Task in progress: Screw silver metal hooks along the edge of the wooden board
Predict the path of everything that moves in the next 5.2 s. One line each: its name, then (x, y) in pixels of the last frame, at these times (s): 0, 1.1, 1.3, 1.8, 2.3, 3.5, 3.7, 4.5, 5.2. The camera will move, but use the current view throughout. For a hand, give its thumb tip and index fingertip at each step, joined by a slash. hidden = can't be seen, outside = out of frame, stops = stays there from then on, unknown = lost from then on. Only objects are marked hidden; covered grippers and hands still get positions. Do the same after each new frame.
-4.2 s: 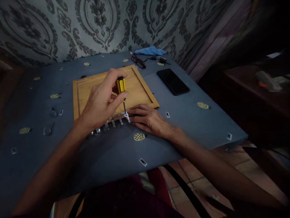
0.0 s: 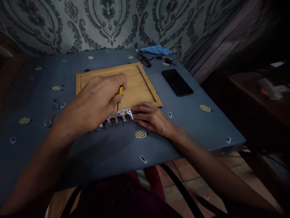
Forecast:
yellow and black screwdriver: (120, 94) (126, 93) (128, 94) (129, 95) (132, 92) (131, 91) (128, 91) stops
left hand: (118, 96)/(124, 93) (124, 93)/(132, 90) (127, 94)/(135, 93) (131, 95)/(137, 97) (137, 93)/(143, 88) (134, 91)/(139, 81) (137, 87)/(137, 82) (132, 91)/(136, 81) (128, 94)/(139, 84)

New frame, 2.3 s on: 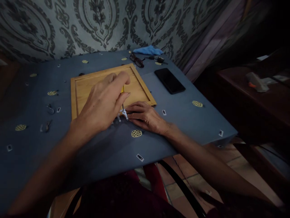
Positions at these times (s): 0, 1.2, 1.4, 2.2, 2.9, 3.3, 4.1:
yellow and black screwdriver: (123, 93) (123, 92) (120, 92) (121, 92) (120, 94) (114, 91) (120, 94)
left hand: (128, 93)/(133, 88) (125, 92)/(129, 82) (127, 88)/(127, 83) (123, 92)/(127, 83) (119, 95)/(130, 85) (115, 91)/(120, 80) (120, 95)/(126, 88)

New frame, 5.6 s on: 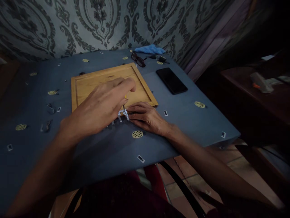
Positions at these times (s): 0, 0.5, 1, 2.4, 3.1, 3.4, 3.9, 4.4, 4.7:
yellow and black screwdriver: (125, 97) (114, 90) (111, 96) (105, 104) stops
left hand: (123, 97)/(134, 93) (116, 92)/(123, 81) (110, 94)/(108, 91) (128, 119)/(127, 105) (128, 119)/(127, 105) (128, 119)/(126, 107) (127, 119)/(126, 105) (127, 117)/(125, 108) (77, 100)/(82, 97)

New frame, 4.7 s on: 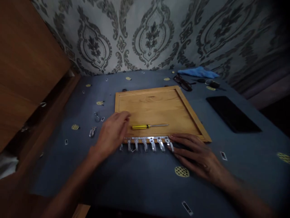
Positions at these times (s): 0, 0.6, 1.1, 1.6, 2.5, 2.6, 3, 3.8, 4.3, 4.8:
left hand: (126, 120)/(131, 117) (99, 106)/(101, 105) (109, 107)/(107, 103) unknown

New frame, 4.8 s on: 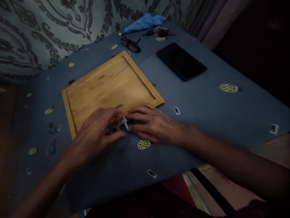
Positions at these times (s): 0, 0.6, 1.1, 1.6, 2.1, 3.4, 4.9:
yellow and black screwdriver: (118, 106) (118, 106) (118, 106) (99, 118) (99, 106) (144, 99) (154, 110)
left hand: (123, 129)/(121, 112) (129, 129)/(122, 108) (127, 130)/(122, 112) (127, 129)/(121, 116) (127, 130)/(122, 120) (126, 129)/(122, 121) (127, 128)/(122, 118)
right hand: (134, 131)/(128, 130) (133, 132)/(129, 130) (134, 130)/(127, 129) (94, 115)/(97, 113) (94, 108)/(93, 107) (134, 96)/(138, 90) (156, 102)/(163, 105)

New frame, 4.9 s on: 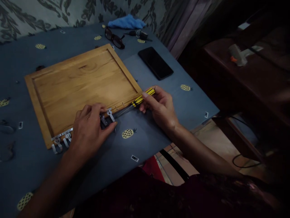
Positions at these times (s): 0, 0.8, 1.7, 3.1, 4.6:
yellow and black screwdriver: (137, 101) (140, 114) (140, 114) (140, 114) (144, 103)
small metal screw: (115, 130) hidden (117, 114) (109, 111) hidden
right hand: (140, 92)/(145, 96) (116, 136)/(112, 135) (115, 114)/(116, 110) (104, 114)/(108, 105) (139, 104)/(138, 101)

